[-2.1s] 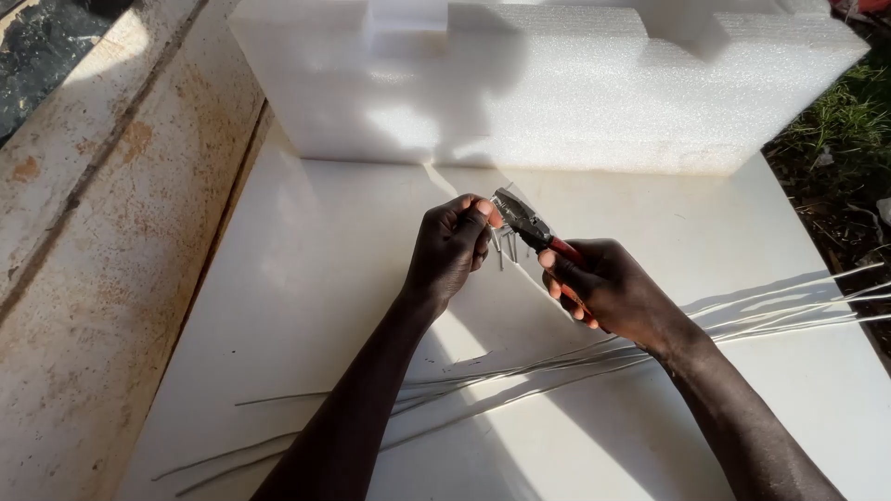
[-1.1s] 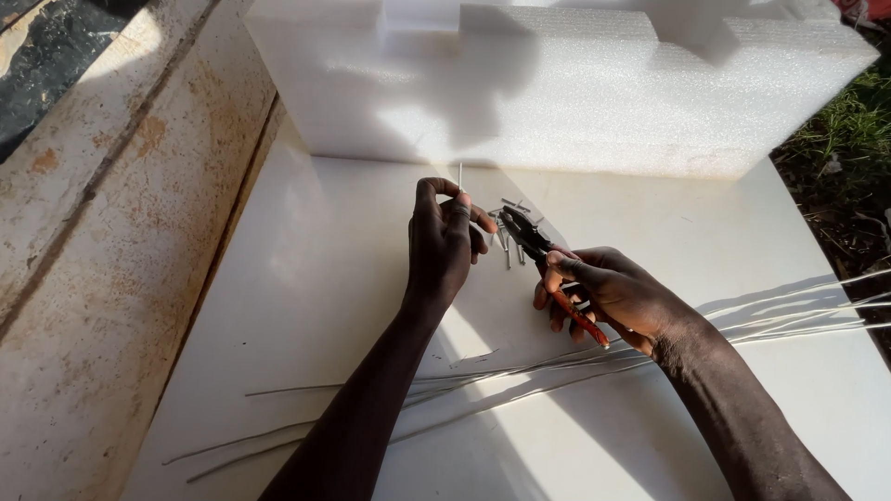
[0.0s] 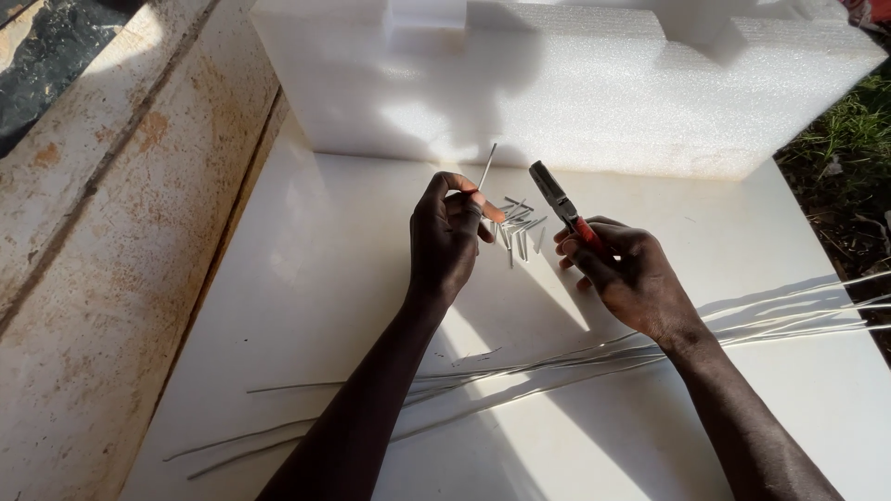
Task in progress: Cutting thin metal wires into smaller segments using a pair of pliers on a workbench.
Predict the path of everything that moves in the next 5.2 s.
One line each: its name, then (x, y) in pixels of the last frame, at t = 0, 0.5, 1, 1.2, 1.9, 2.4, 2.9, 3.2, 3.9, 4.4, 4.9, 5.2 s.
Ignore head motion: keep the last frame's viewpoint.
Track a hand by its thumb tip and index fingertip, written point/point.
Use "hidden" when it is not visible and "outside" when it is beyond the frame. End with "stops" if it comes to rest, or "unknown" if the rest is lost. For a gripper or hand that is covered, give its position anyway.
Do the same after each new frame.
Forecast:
red-handled pliers: (579, 227) (566, 236) (561, 240) (558, 241) (559, 242) (565, 239) (566, 239) (568, 239) (567, 242) (568, 243) (569, 236) (595, 220)
short piece of wire: (486, 171) (529, 206) (528, 209) (527, 208) (524, 210) (528, 206) (532, 209) (534, 207) (534, 209) (534, 208) (531, 202) (506, 189)
left hand: (475, 199)/(477, 195) (511, 221)/(526, 219) (516, 218)/(524, 223) (515, 215)/(520, 226) (501, 203)/(525, 226) (522, 220)/(526, 226) (526, 222)/(531, 231) (527, 219)/(533, 225) (526, 221)/(531, 229) (525, 221)/(530, 229) (522, 217)/(527, 227) (497, 207)/(509, 215)
right hand: (566, 247)/(560, 257) (554, 251)/(554, 276) (549, 260)/(559, 285) (546, 258)/(557, 283) (548, 258)/(562, 277) (555, 257)/(566, 260) (547, 248)/(570, 248) (550, 250)/(561, 237) (553, 256)/(566, 247) (560, 243)/(576, 257) (557, 245)/(577, 252) (582, 231)/(598, 243)

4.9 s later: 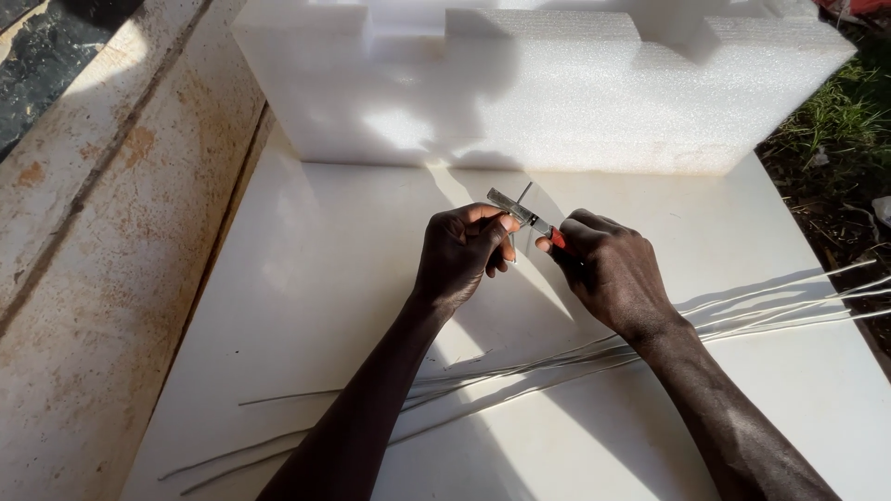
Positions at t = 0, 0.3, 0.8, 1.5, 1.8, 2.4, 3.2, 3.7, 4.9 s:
red-handled pliers: (555, 237) (581, 220) (606, 214) (614, 220) stops
short piece of wire: (518, 203) (493, 192) (496, 191) (511, 226) (531, 224) (529, 229) hidden hidden hidden
left hand: (510, 218)/(515, 229) (485, 210)/(497, 217) (488, 210)/(502, 206) (509, 233)/(518, 239) (523, 226)/(535, 231) (532, 237)/(528, 203) (498, 258)/(506, 262) (496, 250)/(498, 250) (487, 228)/(489, 224)
right hand: (546, 245)/(566, 252) (570, 231)/(587, 242) (587, 227)/(620, 211) (520, 221)/(524, 233) (565, 207)/(554, 223) (532, 222)/(532, 241) (541, 246)/(546, 242) (547, 206)/(550, 224) (529, 199)/(548, 225)

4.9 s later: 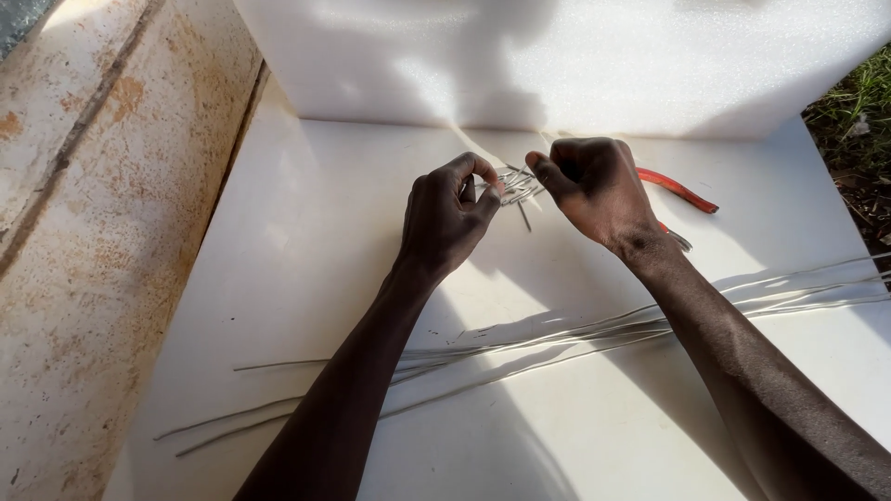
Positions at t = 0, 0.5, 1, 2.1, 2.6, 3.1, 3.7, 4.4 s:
bunch of small cut wire segments: (517, 186) (517, 186) (517, 186) (517, 186) (517, 186) (489, 179) (566, 134) (547, 174)
left hand: (492, 192)/(495, 188) (484, 204)/(488, 200) (488, 200)/(490, 205) (489, 195)/(487, 206) (469, 193)/(478, 189) (475, 189)/(475, 177) (466, 169)/(469, 173) (463, 149)/(470, 151)

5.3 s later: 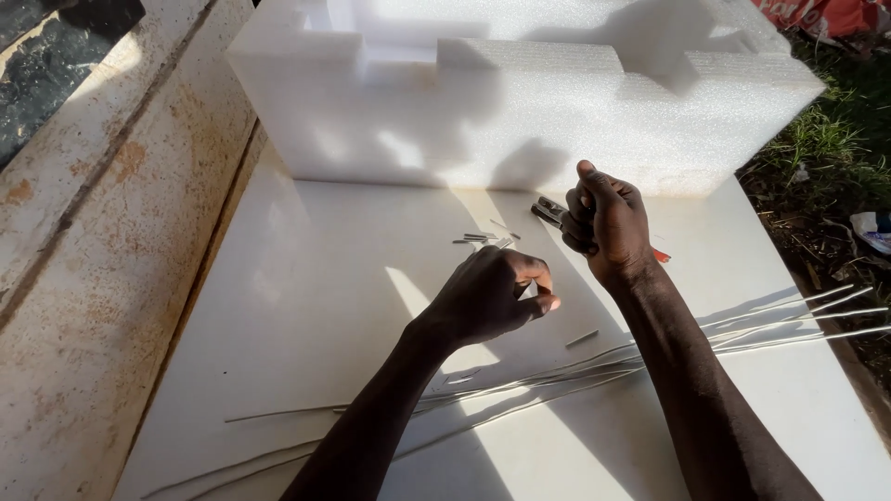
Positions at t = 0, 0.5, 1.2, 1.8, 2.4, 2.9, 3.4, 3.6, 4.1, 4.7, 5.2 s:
bunch of small cut wire segments: (590, 212) (605, 214) hidden hidden (548, 233) hidden hidden hidden hidden hidden hidden
small handful of cut wire segments: (473, 238) (473, 238) (474, 239) (475, 239) (479, 235) (474, 234) (470, 233) (468, 233) (443, 208) (441, 221) hidden
left hand: (540, 299)/(540, 298) (581, 336)/(582, 327) (492, 231)/(498, 233) (460, 196)/(484, 197) (470, 244)/(472, 227) (463, 245)/(461, 241) (462, 245)/(459, 246) (458, 241)/(455, 244) (442, 207)/(449, 202) (434, 212)/(448, 202) (442, 209)/(462, 222)
right hand: (574, 164)/(582, 205) (594, 164)/(598, 210) (514, 204)/(516, 228) (489, 219)/(483, 231) (537, 192)/(534, 222) (514, 209)/(504, 229) (512, 216)/(496, 230) (514, 216)/(498, 228) (523, 210)/(508, 227) (510, 214)/(504, 231) (504, 257)/(506, 253)

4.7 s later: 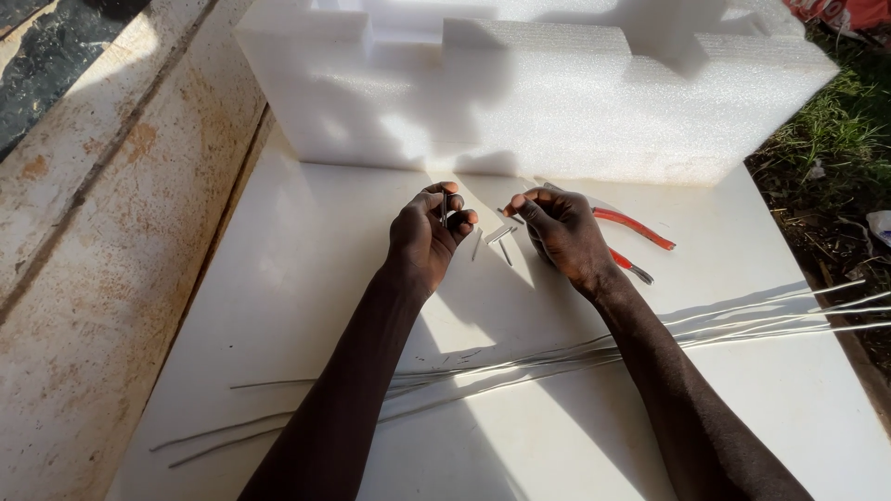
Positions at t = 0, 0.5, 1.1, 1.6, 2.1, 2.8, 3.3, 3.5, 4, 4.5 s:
bunch of small cut wire segments: hidden hidden hidden (522, 205) (541, 221) (544, 222) (546, 223) (536, 229) (514, 245) hidden
small handful of cut wire segments: (445, 207) hidden hidden (450, 201) (446, 226) (466, 216) (480, 208) (486, 216) (453, 226) hidden
left hand: (438, 197)/(452, 188) (445, 194)/(465, 207) (470, 238)/(468, 242) (449, 195)/(446, 201) (439, 193)/(458, 202) (495, 250)/(503, 242) (482, 205)/(483, 205) (492, 212)/(496, 212) (436, 196)/(462, 187) (497, 194)/(531, 188)
right hand: (513, 198)/(506, 215) (507, 243)/(509, 238) (509, 246)/(514, 242) (520, 211)/(516, 214) (541, 186)/(530, 200) (518, 221)/(520, 212) (540, 189)/(524, 206) (501, 187)/(495, 217) (502, 207)/(494, 228) (492, 204)/(477, 229)

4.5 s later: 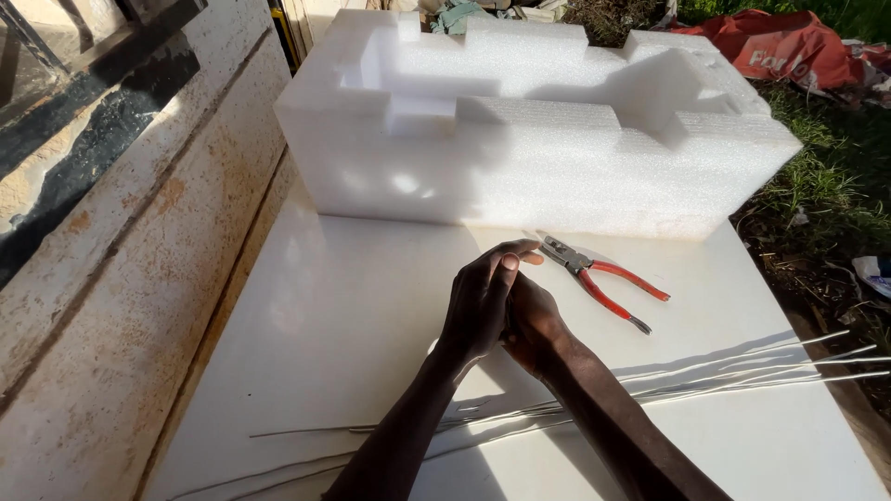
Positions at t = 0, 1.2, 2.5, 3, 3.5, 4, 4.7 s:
long thin metal wire: (543, 426) hidden (561, 357) (414, 375) (356, 355) (343, 366) (342, 335)
left hand: (508, 250)/(537, 243) (509, 257)/(507, 236) (535, 291)/(542, 303) (529, 311)/(542, 284) (485, 269)/(493, 279) (493, 270)/(508, 254) (492, 269)/(500, 269)
right hand: (499, 255)/(486, 279) (535, 58)/(533, 60) (585, 362)/(575, 352) (430, 418)/(424, 417) (581, 292)/(587, 266) (585, 293)/(601, 266) (608, 284)/(606, 288)

